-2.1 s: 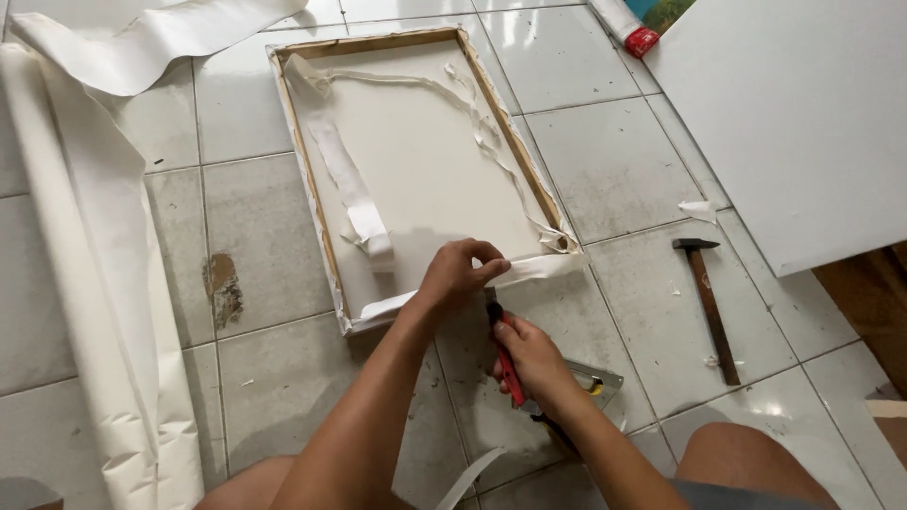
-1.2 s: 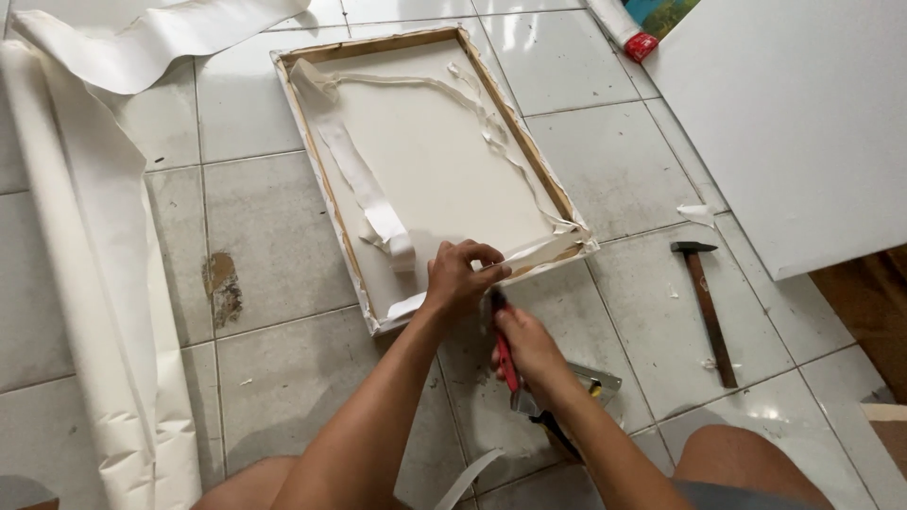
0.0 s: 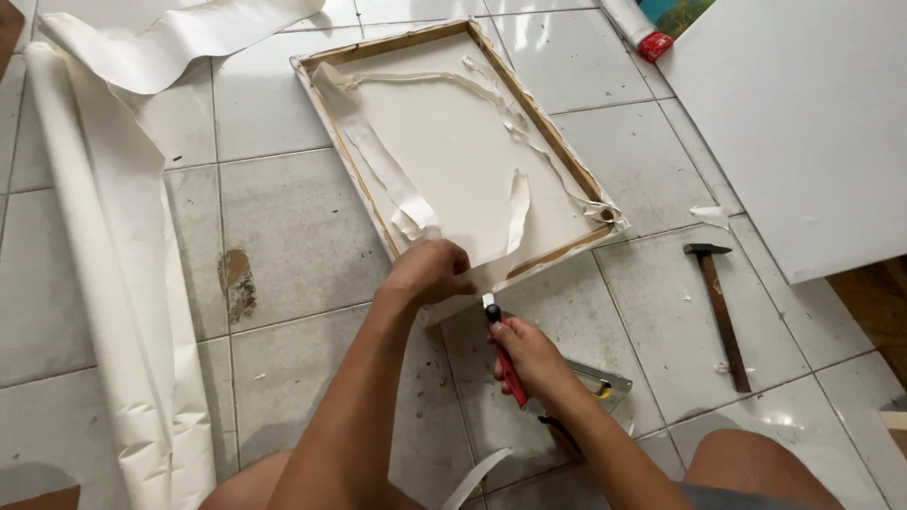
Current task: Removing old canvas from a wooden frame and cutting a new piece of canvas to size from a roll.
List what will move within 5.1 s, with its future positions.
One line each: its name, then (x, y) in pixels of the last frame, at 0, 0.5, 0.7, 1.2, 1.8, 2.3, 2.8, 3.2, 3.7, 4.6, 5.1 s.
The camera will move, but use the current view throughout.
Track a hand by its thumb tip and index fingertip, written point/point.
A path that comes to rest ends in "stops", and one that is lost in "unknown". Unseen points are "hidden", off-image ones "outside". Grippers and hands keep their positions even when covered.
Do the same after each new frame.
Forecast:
red utility knife: (503, 354) (512, 350) (510, 345) (487, 362) (482, 365) (513, 344) (474, 341) (476, 339) stops
narrow white canvas scrap strips: (489, 266) (508, 258) (506, 258) (491, 250) (484, 245) (444, 228) stops
left hand: (470, 288)/(462, 282) (495, 269)/(492, 265) (492, 268)/(492, 265) (490, 261)/(486, 258) (488, 254)/(484, 252) (439, 242)/(431, 244) (441, 316)/(438, 316) (441, 317)/(438, 313) (442, 309)/(441, 310) (448, 307)/(441, 307) (452, 319)/(442, 317)
right hand: (498, 329)/(490, 336) (506, 323)/(498, 332) (505, 314)/(496, 322) (481, 332)/(475, 348) (475, 335)/(469, 352) (509, 356)/(517, 365) (468, 342)/(489, 356) stops

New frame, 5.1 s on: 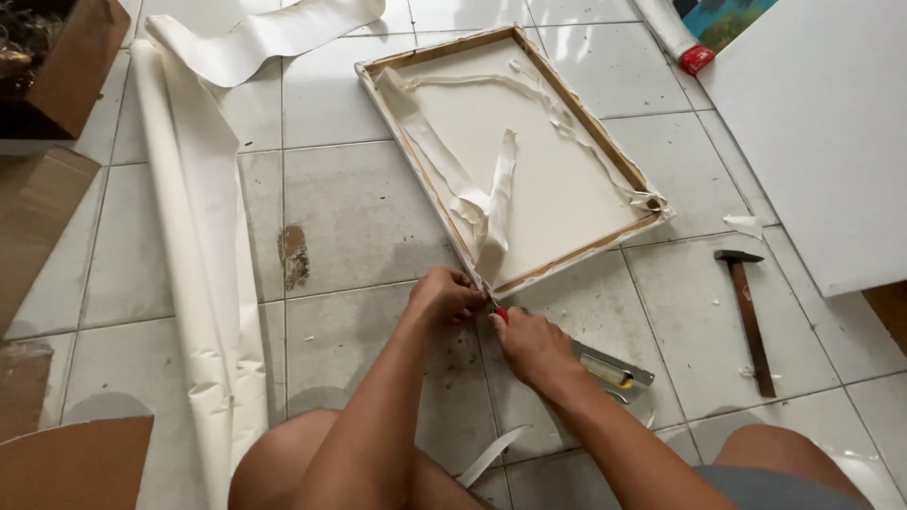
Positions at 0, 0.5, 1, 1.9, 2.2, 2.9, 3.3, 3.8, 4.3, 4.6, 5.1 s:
stretched white canvas on wooden frame: (512, 160) (514, 161) (514, 156) (511, 147) (511, 145) (509, 144) (510, 142) (511, 145) stops
red utility knife: (503, 315) (512, 321) (539, 347) (536, 326) (529, 337) (506, 360) (491, 354) (506, 348) (494, 359) (490, 344) (482, 348)
narrow white canvas scrap strips: (485, 215) (485, 215) (485, 215) (494, 223) (501, 234) stops
left hand: (484, 300)/(474, 299) (488, 300)/(479, 301) (473, 288)/(467, 272) (486, 277)/(479, 280) (489, 290)/(490, 292) (490, 288)/(490, 284) (489, 284)/(490, 279) (479, 293)/(496, 286) (476, 285)/(481, 282) (483, 278)/(476, 283) (486, 283)/(483, 275)
right hand: (497, 315)/(515, 333) (505, 321)/(521, 339) (525, 293)/(516, 331) (537, 290)/(520, 315) (537, 300)/(522, 310) (513, 322)/(487, 339) (502, 318)/(479, 336) (524, 316)/(498, 330) (508, 322)/(485, 342) (500, 302)/(480, 322) (490, 310)/(474, 334)

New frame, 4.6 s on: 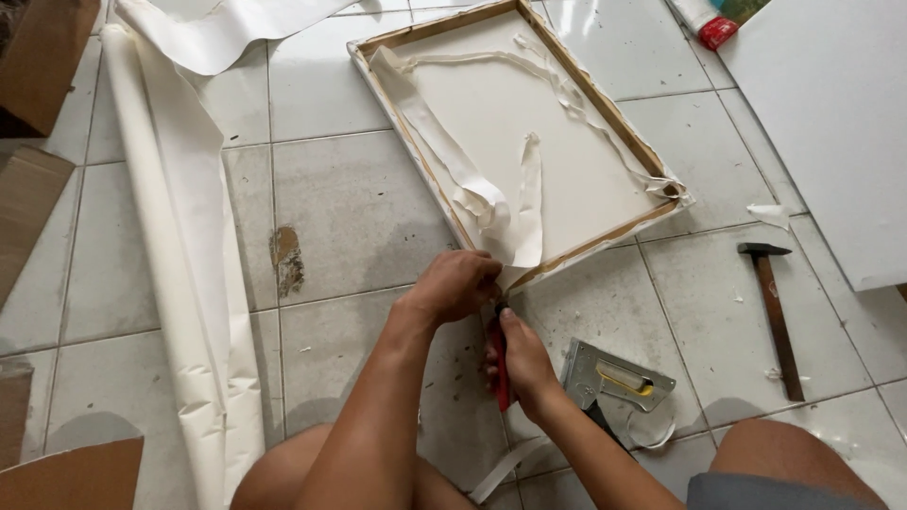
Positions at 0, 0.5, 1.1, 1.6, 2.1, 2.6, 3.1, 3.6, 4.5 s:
red utility knife: (499, 357) (490, 364) (541, 383) (515, 331) stops
narrow white canvas scrap strips: (507, 235) (506, 236) (476, 207) (458, 213) (513, 236) (612, 186) (441, 181) (517, 127) outside
left hand: (490, 283)/(483, 289) (493, 289)/(489, 281) (450, 218)/(445, 223) (440, 210)/(423, 178) (497, 195)/(499, 197) (506, 225)/(506, 204) (455, 196)/(411, 165) (450, 162)/(449, 156) (302, 174)/(324, 166)
right hand: (509, 309)/(487, 331) (498, 318)/(481, 344) (516, 325)/(536, 349) (481, 211)/(472, 211) (533, 232)/(513, 198) (624, 170)/(605, 177) (436, 218)/(432, 160) (529, 63)/(546, 56) outside

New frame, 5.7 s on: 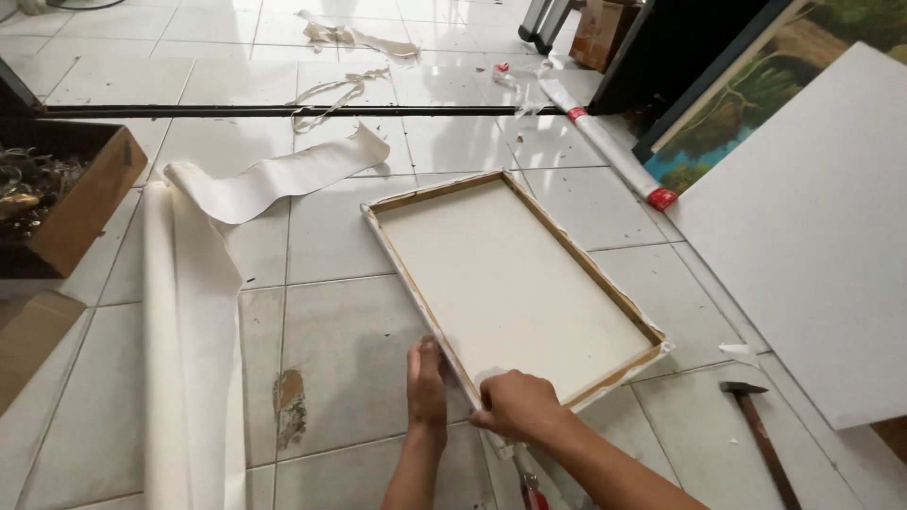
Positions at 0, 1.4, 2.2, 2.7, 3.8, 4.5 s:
stretched white canvas on wooden frame: (510, 295) (566, 400) (573, 397) (657, 387) outside outside
left hand: (426, 346)/(440, 337) (416, 463)/(423, 492) (414, 485)/(423, 478) (481, 455)/(495, 448) outside (889, 427)/(863, 419)
right hand: (477, 421)/(492, 416) (724, 444)/(696, 482) (728, 443)/(681, 450) (853, 407)/(791, 394) outside outside/(902, 473)

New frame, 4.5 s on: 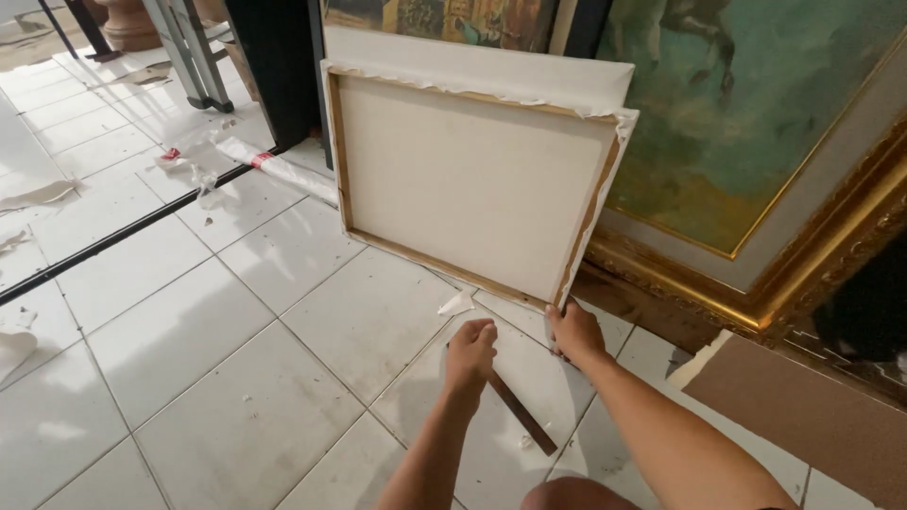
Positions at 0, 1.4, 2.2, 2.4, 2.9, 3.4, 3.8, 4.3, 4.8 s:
stretched white canvas on wooden frame: (471, 187) (511, 188) (366, 248) stops
left hand: (489, 327)/(489, 324) (557, 330)/(518, 310) outside outside outside outside outside outside unknown
right hand: (550, 307)/(554, 333) (559, 321)/(583, 317) (305, 460)/(311, 418) outside outside outside outside outside unknown

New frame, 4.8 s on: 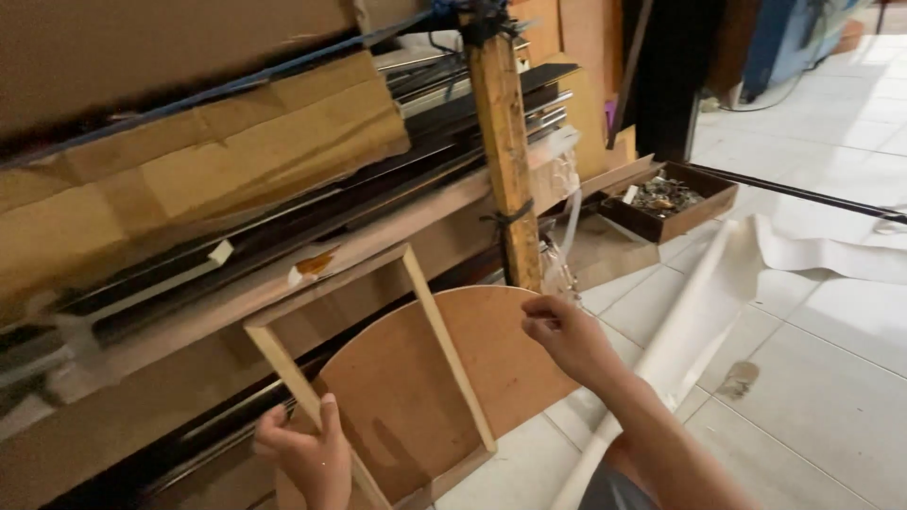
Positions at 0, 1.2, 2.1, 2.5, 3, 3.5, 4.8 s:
large roll of white canvas: (694, 326) (691, 317) (768, 304) (855, 332) (890, 314) (903, 318) outside
bare narrow wooden frame: (380, 390) (904, 398) outside outside outside outside outside
left hand: (329, 400)/(283, 411) (675, 414)/(654, 387) (793, 358)/(797, 353) (796, 454)/(767, 410) outside/(881, 357) (809, 411)/(782, 366) outside
right hand: (531, 326)/(529, 313) outside outside outside outside outside outside

